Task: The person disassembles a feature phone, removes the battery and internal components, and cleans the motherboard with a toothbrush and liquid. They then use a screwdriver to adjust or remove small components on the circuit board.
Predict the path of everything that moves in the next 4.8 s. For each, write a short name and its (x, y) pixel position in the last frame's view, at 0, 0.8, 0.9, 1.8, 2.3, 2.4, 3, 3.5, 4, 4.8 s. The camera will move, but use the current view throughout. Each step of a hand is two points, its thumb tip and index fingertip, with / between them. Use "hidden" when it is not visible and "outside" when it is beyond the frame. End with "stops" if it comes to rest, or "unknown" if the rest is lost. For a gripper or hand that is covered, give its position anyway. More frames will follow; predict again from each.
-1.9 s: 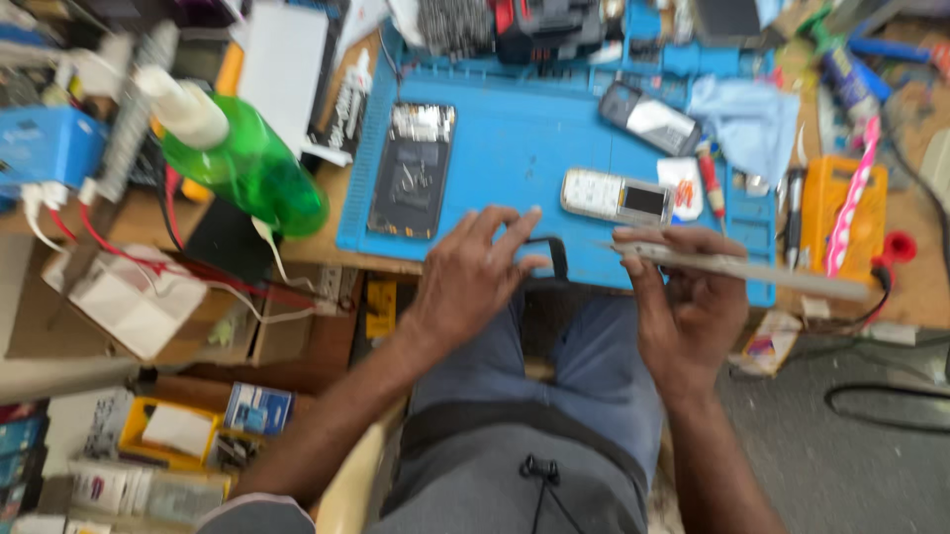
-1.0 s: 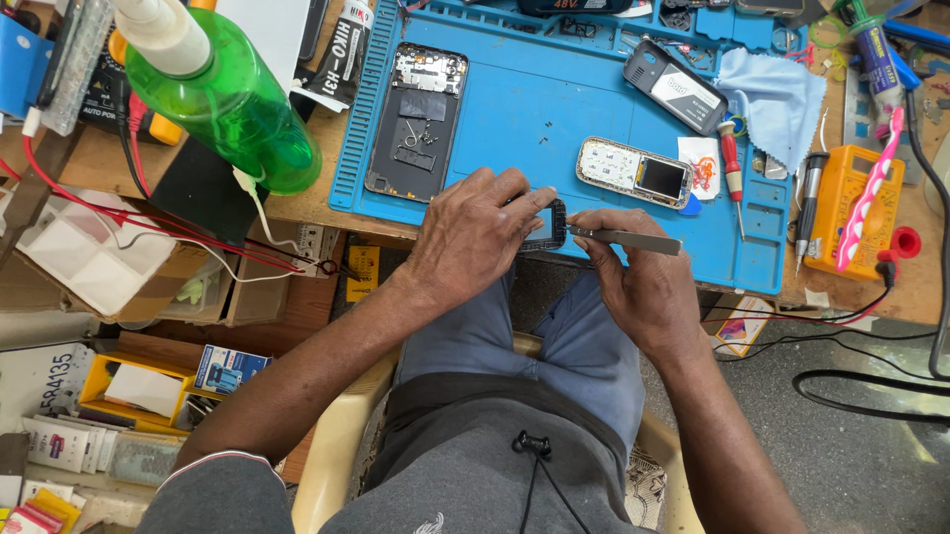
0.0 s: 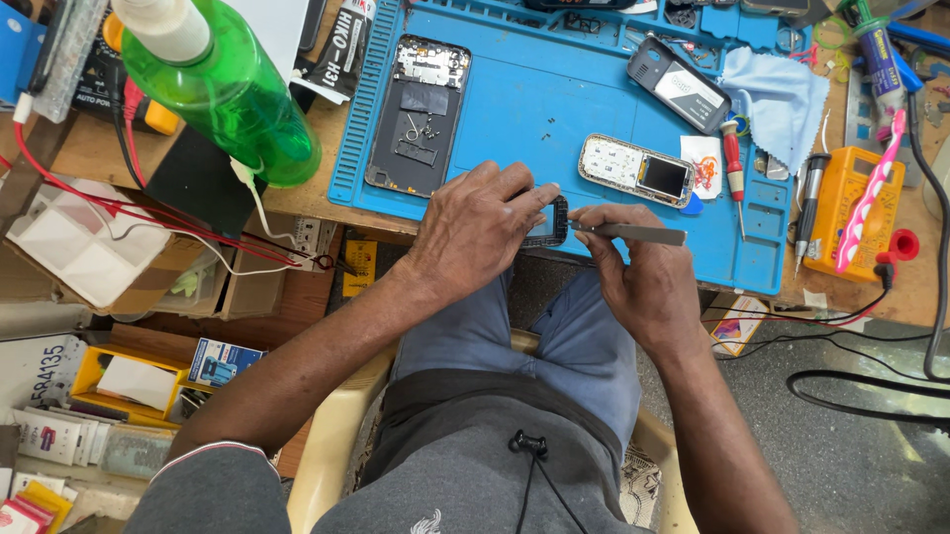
black phone front cover with keypad: (537, 224) (538, 225) (537, 224) (535, 224) (536, 223) (540, 223) (529, 247) (529, 251) (531, 251) (537, 252)
long straight metal tweezers: (626, 231) (620, 238) (623, 233) (616, 234) (656, 230) (676, 234) (741, 212) (717, 193) (725, 180) (706, 239)
left hand: (538, 226)/(554, 191) (540, 222)/(554, 190) (540, 223)/(554, 192) (538, 223)/(553, 190) (538, 220)/(553, 187) (542, 222)/(557, 189) (477, 202)/(592, 217) (481, 209)/(594, 215) (485, 208)/(588, 229) (490, 201)/(589, 227)
right hand: (581, 234)/(591, 217) (578, 235)/(585, 220) (579, 234)/(589, 217) (577, 233)/(585, 217) (593, 232)/(611, 214) (603, 235)/(626, 216) (626, 211)/(668, 182) (608, 205)/(649, 176) (621, 197)/(657, 172) (612, 215)/(658, 205)

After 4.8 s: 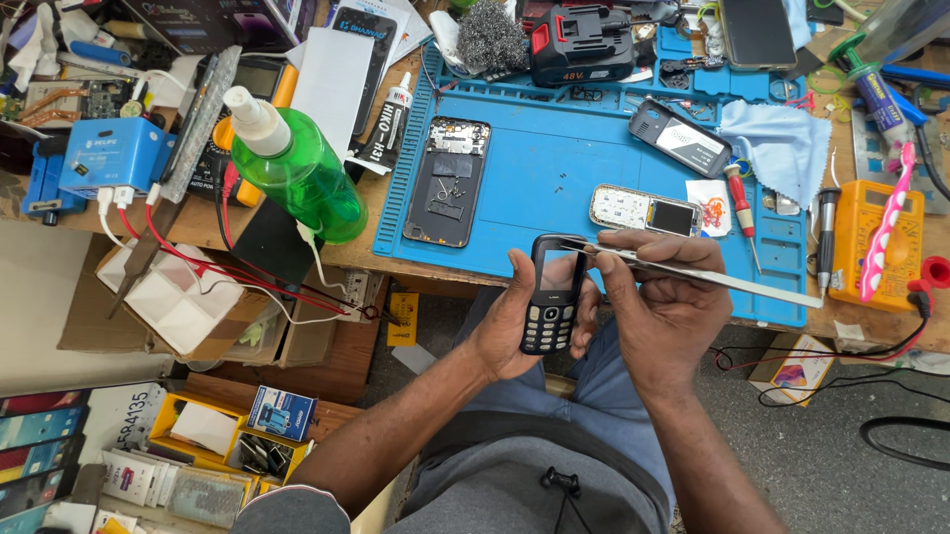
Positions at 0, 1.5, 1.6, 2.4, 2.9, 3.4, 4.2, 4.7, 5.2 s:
black phone front cover with keypad: (552, 295) (560, 297) (561, 297) (560, 298) (565, 301) (572, 288) (574, 287) (545, 267) (557, 173)
long straight metal tweezers: (698, 274) (687, 300) (687, 301) (707, 264) (704, 266) (662, 256) (665, 263) (757, 273) (818, 243)
left hand: (508, 253)/(599, 272) (519, 256)/(605, 279) (523, 258)/(607, 279) (518, 255)/(601, 261) (533, 259)/(610, 277) (617, 330)/(599, 230) (616, 321)/(596, 227) (592, 287)/(567, 205) (563, 204)/(565, 144)
right hand: (613, 258)/(651, 248) (599, 271)/(625, 263) (598, 269)/(623, 261) (617, 260)/(651, 243) (618, 256)/(648, 249) (647, 271)/(652, 251) (659, 272)/(662, 251) (690, 273)/(718, 253) (791, 281)/(818, 250)

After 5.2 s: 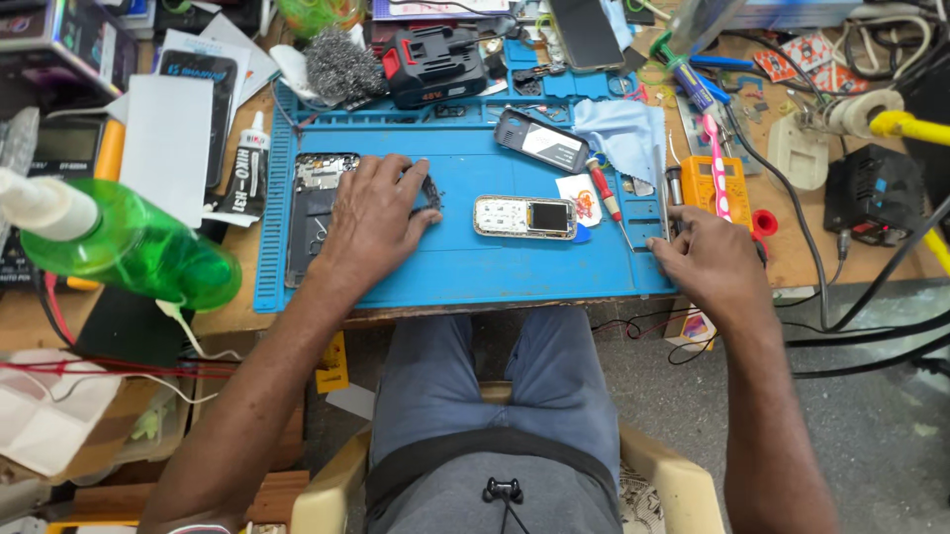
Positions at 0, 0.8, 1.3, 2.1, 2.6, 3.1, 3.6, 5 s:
black phone front cover with keypad: (422, 190) (379, 188) stops
long straight metal tweezers: (663, 208) (638, 175) stops
grey phone inner frame: (525, 218) (516, 209) (467, 212) (477, 217) (426, 220) (451, 208) (483, 200) (495, 211)
phone circuit board with screen: (525, 218) (489, 213) (465, 209) (477, 217) (426, 220) (451, 208) (483, 200) (495, 211)
left hand: (438, 217)/(425, 161) (484, 203)/(533, 195) (486, 218)/(476, 172) (478, 172)/(495, 169) (439, 186)/(446, 183) (445, 181)/(460, 172) (448, 158)/(479, 146) (526, 218)/(497, 155)
right hand: (652, 245)/(669, 213) (577, 248)/(582, 226) (664, 219)/(667, 201) (717, 174)/(709, 168) (625, 190)/(640, 162) (754, 171)/(757, 140) (605, 190)/(633, 136) (542, 208)/(532, 188)

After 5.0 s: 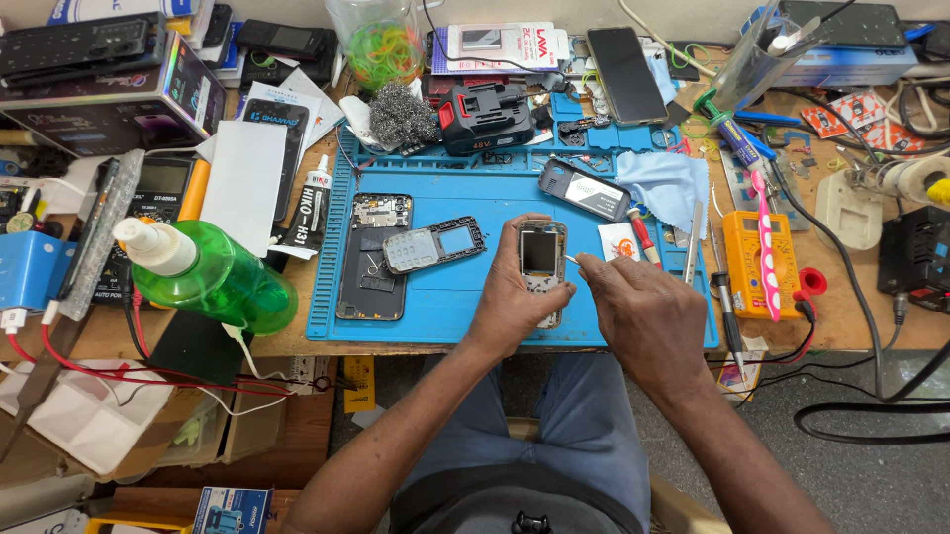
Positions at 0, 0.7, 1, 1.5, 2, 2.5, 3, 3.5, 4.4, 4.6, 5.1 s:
grey phone inner frame: (540, 271) (541, 272) (525, 264) (525, 260) (519, 252) (514, 251) (520, 250) (524, 245) (546, 258) (550, 262) (554, 262)
phone circuit board with screen: (540, 271) (541, 272) (525, 264) (525, 260) (519, 252) (514, 251) (521, 250) (526, 245) (549, 258) (553, 262) (556, 262)
small curved metal tweezers: (579, 263) (577, 265) (568, 282) (563, 283) (584, 270) (536, 301) (542, 290) (557, 282) (561, 273) (565, 278) (582, 256)
left hand: (575, 287)/(550, 224) (577, 291)/(556, 227) (505, 228)/(521, 209) (492, 219)/(522, 206) (473, 216)/(515, 189) (468, 219)/(508, 185) (520, 240)/(508, 187) (537, 249)/(498, 193) (547, 279)/(534, 198) (554, 287)/(542, 203) (566, 287)/(546, 206)
right hand: (593, 279)/(584, 259) (587, 277)/(583, 258) (581, 294)/(580, 278) (572, 298)/(570, 285) (587, 282)/(588, 264) (536, 303)/(532, 284) (550, 304)/(543, 288) (559, 298)/(559, 278) (565, 286)/(559, 258) (571, 286)/(563, 261) (589, 301)/(575, 272)

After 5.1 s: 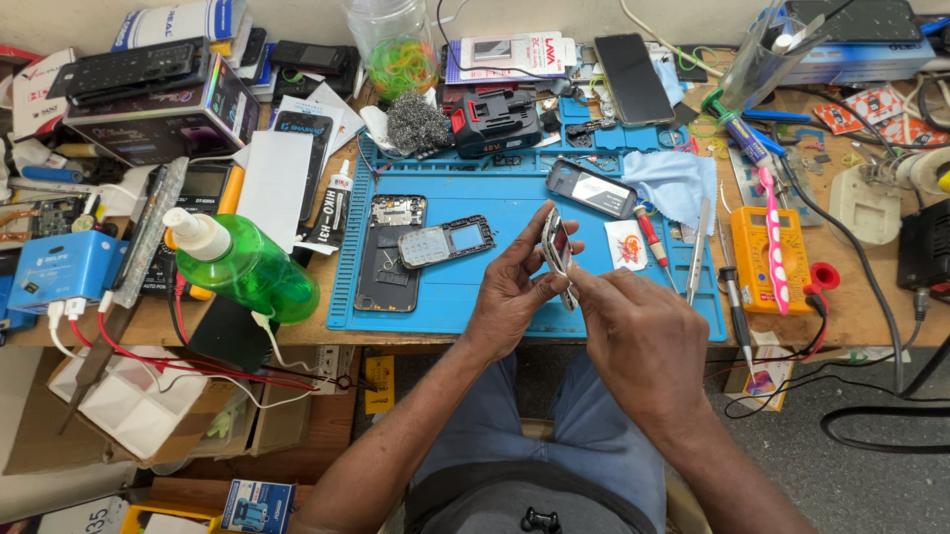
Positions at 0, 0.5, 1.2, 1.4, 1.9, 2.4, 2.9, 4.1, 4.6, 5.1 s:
grey phone inner frame: (558, 258) (546, 265) (548, 272) (553, 277) (551, 270) (549, 273) (551, 278) (549, 260) (537, 252) (490, 217)
phone circuit board with screen: (560, 258) (546, 265) (549, 272) (556, 276) (552, 270) (551, 273) (554, 279) (573, 256) (569, 274) (575, 266)
small curved metal tweezers: (582, 250) (597, 230) (589, 234) (599, 242) (582, 224) (571, 228) hidden (587, 243) (600, 221) (606, 210)
left hand: (569, 282)/(550, 205) (514, 240)/(561, 213) (521, 246)/(569, 230) (528, 248)/(576, 239) (529, 242)/(572, 225) (533, 244)/(575, 231) (537, 245)/(581, 238) (555, 245)/(564, 206) (533, 235)/(546, 207) (525, 264)/(514, 219)
right hand: (590, 294)/(576, 266) (610, 246)/(604, 220) (609, 245)/(596, 227) (614, 244)/(598, 236) (600, 238)/(585, 214) (593, 242)/(574, 224) (604, 251)/(562, 237) (566, 251)/(576, 234) (588, 233)/(587, 234) (592, 225)/(590, 223)

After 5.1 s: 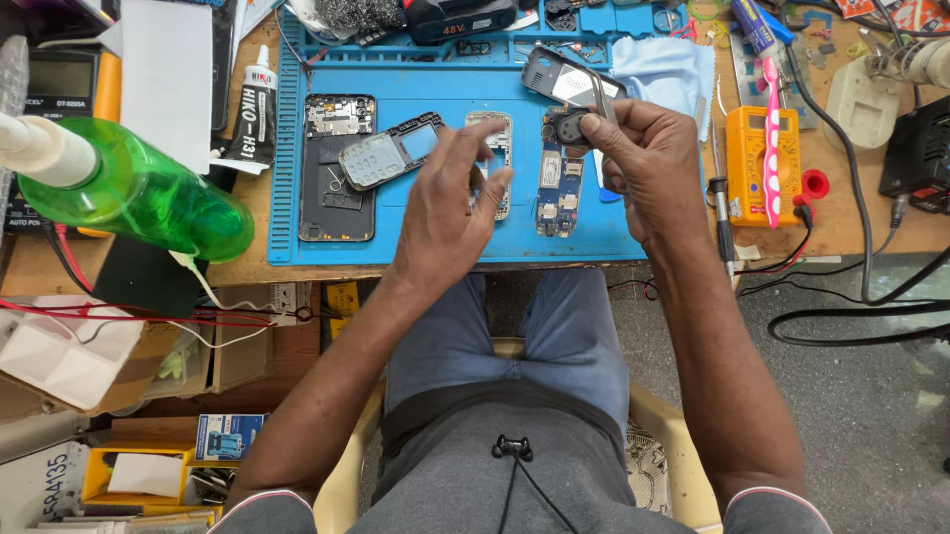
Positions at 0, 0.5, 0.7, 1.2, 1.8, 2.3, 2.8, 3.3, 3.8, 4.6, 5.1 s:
phone circuit board with screen: (561, 175) (547, 171) (537, 163) (553, 165) (583, 167) (524, 197) (526, 179) stops
small curved metal tweezers: (603, 101) (596, 114) (625, 132) (647, 152) stops
pink and white toothbrush: (772, 142) (772, 142) (772, 142) (772, 142) (772, 142) (772, 142) (772, 142) (462, 81) (270, 96) (193, 186) (163, 202)
green spray bottle: (131, 193) (131, 193) (131, 193) (131, 193) (131, 193) (131, 193) (131, 193) (131, 193) (131, 193) (139, 171) (145, 168)
left hand: (504, 174)/(489, 116) (529, 157)/(503, 96) (520, 154)/(506, 100) (542, 174)/(517, 131) (517, 192)/(521, 105) (510, 222)/(519, 157) (535, 217)/(535, 149) (215, 181)/outside (159, 149)/outside (177, 131)/outside (164, 124)/(3, 77)
right hand: (587, 120)/(583, 119) (574, 129)/(578, 107) (623, 144)/(627, 112) (565, 219)/(595, 156) (596, 206)/(617, 129) (550, 219)/(544, 159) (779, 177)/(779, 157) (502, 156)/(487, 84) (301, 148)/(265, 60) (185, 204)/(157, 121) (143, 223)/(106, 121)

